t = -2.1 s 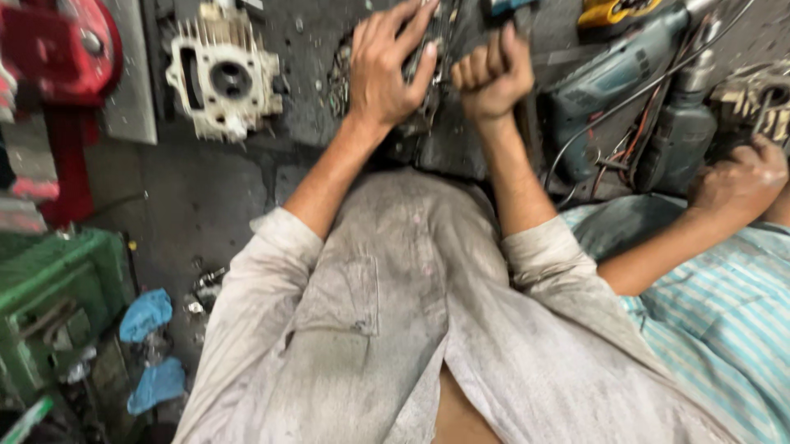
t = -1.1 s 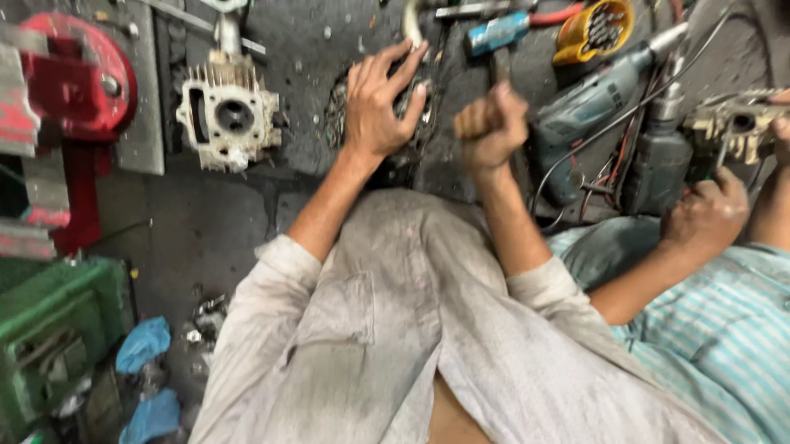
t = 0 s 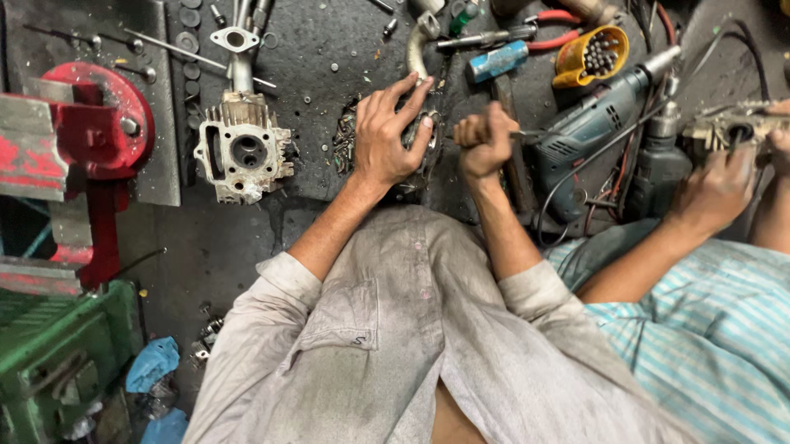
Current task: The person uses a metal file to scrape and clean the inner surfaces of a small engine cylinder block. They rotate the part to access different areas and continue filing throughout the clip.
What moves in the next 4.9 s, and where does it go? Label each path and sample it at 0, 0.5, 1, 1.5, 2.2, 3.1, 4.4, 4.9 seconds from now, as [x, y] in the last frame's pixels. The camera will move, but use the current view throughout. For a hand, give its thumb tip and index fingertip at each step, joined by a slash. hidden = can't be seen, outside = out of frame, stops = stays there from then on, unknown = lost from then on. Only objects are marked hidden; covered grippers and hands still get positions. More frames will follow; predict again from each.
metal file: [500, 133] [493, 126] [491, 126] [508, 128] [500, 129] [509, 144] [498, 151] [475, 156]
right hand: [506, 91]/[491, 130] [481, 86]/[472, 130] [488, 86]/[481, 126] [521, 94]/[497, 128] [501, 92]/[492, 132] [521, 105]/[498, 138] [468, 122]/[469, 143] [453, 138]/[453, 151]

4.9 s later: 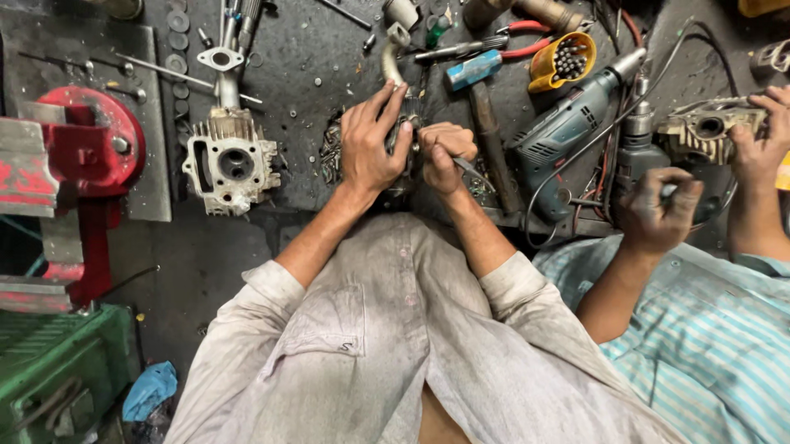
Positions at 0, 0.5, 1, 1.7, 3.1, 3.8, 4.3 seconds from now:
metal file: [458, 160] [479, 156] [508, 157] [463, 183] [434, 191] [447, 183] [476, 161]
right hand: [434, 144]/[437, 157] [475, 113]/[463, 149] [500, 119]/[461, 129] [432, 154]/[432, 160] [412, 161]/[424, 167] [424, 157]/[434, 164] [452, 135]/[455, 147]

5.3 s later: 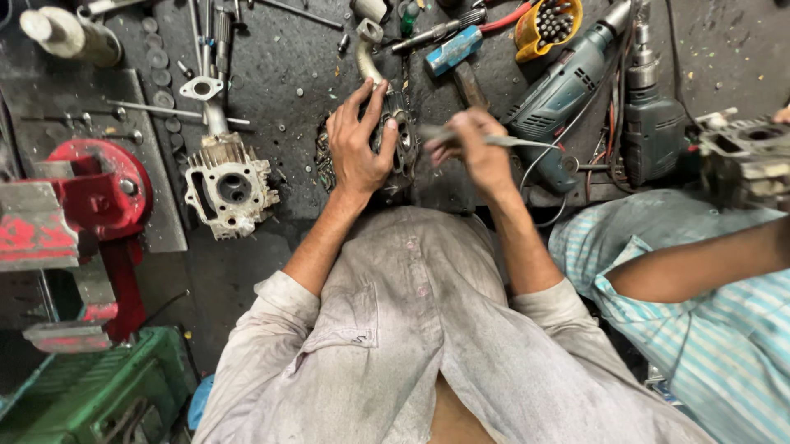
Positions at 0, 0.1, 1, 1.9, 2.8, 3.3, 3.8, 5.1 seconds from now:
metal file: [489, 139] [498, 140] [467, 149] [494, 123] [471, 117] [476, 116] [454, 109] [470, 111]
right hand: [457, 119]/[447, 132] [466, 112]/[458, 124] [434, 126]/[434, 140] [473, 79]/[456, 102] [443, 81]/[429, 103] [450, 76]/[431, 98] [435, 73]/[422, 98] [437, 81]/[421, 107]

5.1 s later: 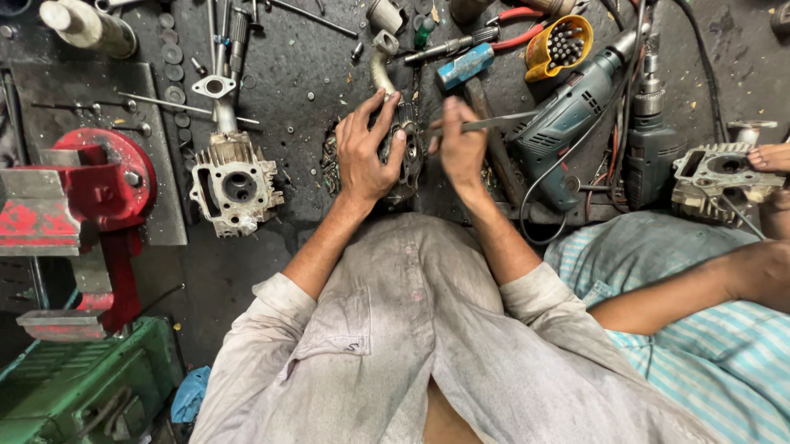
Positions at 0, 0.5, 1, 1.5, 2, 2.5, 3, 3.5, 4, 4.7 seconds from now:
metal file: [476, 125] [477, 119] [479, 115] [464, 125] [489, 131] [482, 130] [491, 175] [506, 175] [471, 139] [446, 131]
dark engine cylinder head with curved pipe: [383, 158] [383, 158] [382, 158] [381, 157] [383, 157] [381, 156] [385, 150] [363, 155] [367, 165] [375, 171]
left hand: [401, 134]/[394, 94] [401, 136]/[396, 94] [402, 133]/[397, 94] [402, 133]/[396, 93] [404, 134]/[397, 93] [403, 134]/[396, 91] [400, 153]/[370, 90] [370, 144]/[333, 97] [374, 147]/[328, 107] [372, 147]/[358, 113]
right hand: [446, 93]/[428, 117] [445, 92]/[430, 118] [444, 88]/[428, 120] [426, 103]/[422, 122] [467, 95]/[447, 114] [447, 101]/[436, 119] [469, 192]/[484, 124] [489, 162]/[480, 151] [464, 124]/[433, 146] [425, 120]/[438, 146]

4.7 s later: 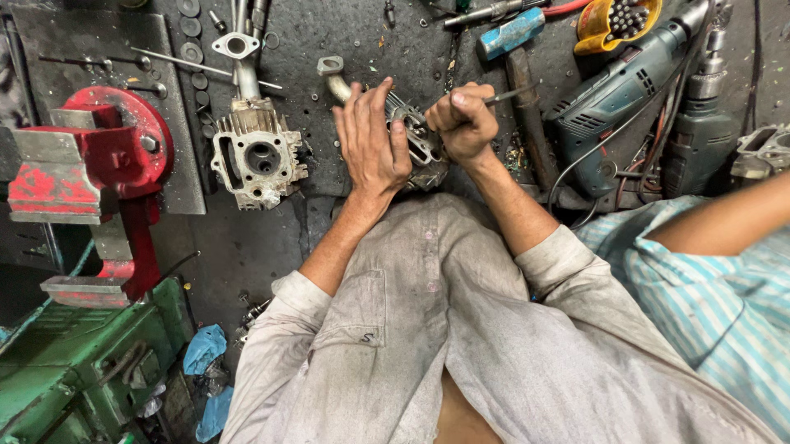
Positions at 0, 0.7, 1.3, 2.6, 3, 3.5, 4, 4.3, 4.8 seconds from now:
metal file: [479, 105] [481, 104] [509, 84] [479, 98] [453, 112] [483, 100] [465, 100] [450, 107] [458, 106]
right hand: [459, 92]/[468, 120] [460, 96]/[469, 124] [485, 90]/[489, 108] [451, 94]/[464, 112] [420, 116]/[441, 125] [459, 102]/[469, 117] [439, 99]/[455, 123] [431, 102]/[430, 120] [429, 95]/[442, 123]

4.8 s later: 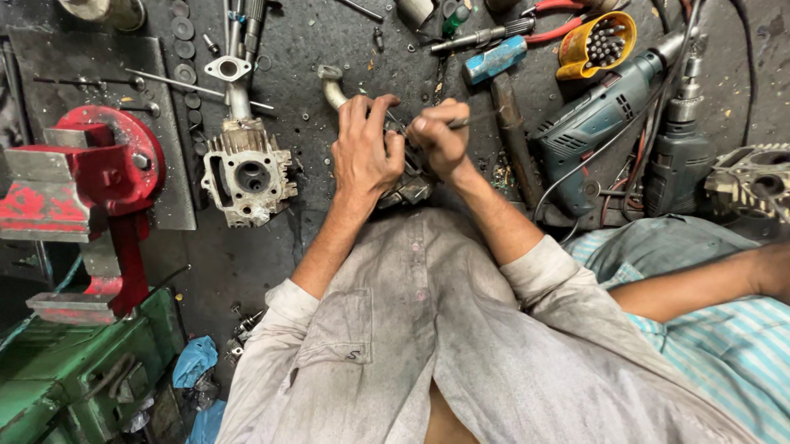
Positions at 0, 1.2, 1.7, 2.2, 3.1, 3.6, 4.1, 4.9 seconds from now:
metal file: [447, 126] [476, 106] [458, 106] [433, 126] [465, 121] [456, 112] [449, 120] [442, 117]
dark engine cylinder head with curved pipe: [393, 162] [388, 163] [387, 165] [386, 166] [385, 167] [386, 166] [381, 165] [376, 160]
left hand: [392, 134]/[391, 100] [373, 145]/[378, 120] [377, 149]/[381, 124] [379, 147]/[382, 123] [378, 148]/[382, 125] [378, 147]/[380, 118] [375, 141]/[362, 102] [367, 139]/[355, 102]
right hand: [418, 115]/[432, 142] [450, 102]/[461, 127] [430, 105]/[447, 128] [411, 124]/[429, 148] [439, 111]/[447, 134] [427, 107]/[439, 131] [425, 119]/[429, 130] [411, 116]/[422, 132]

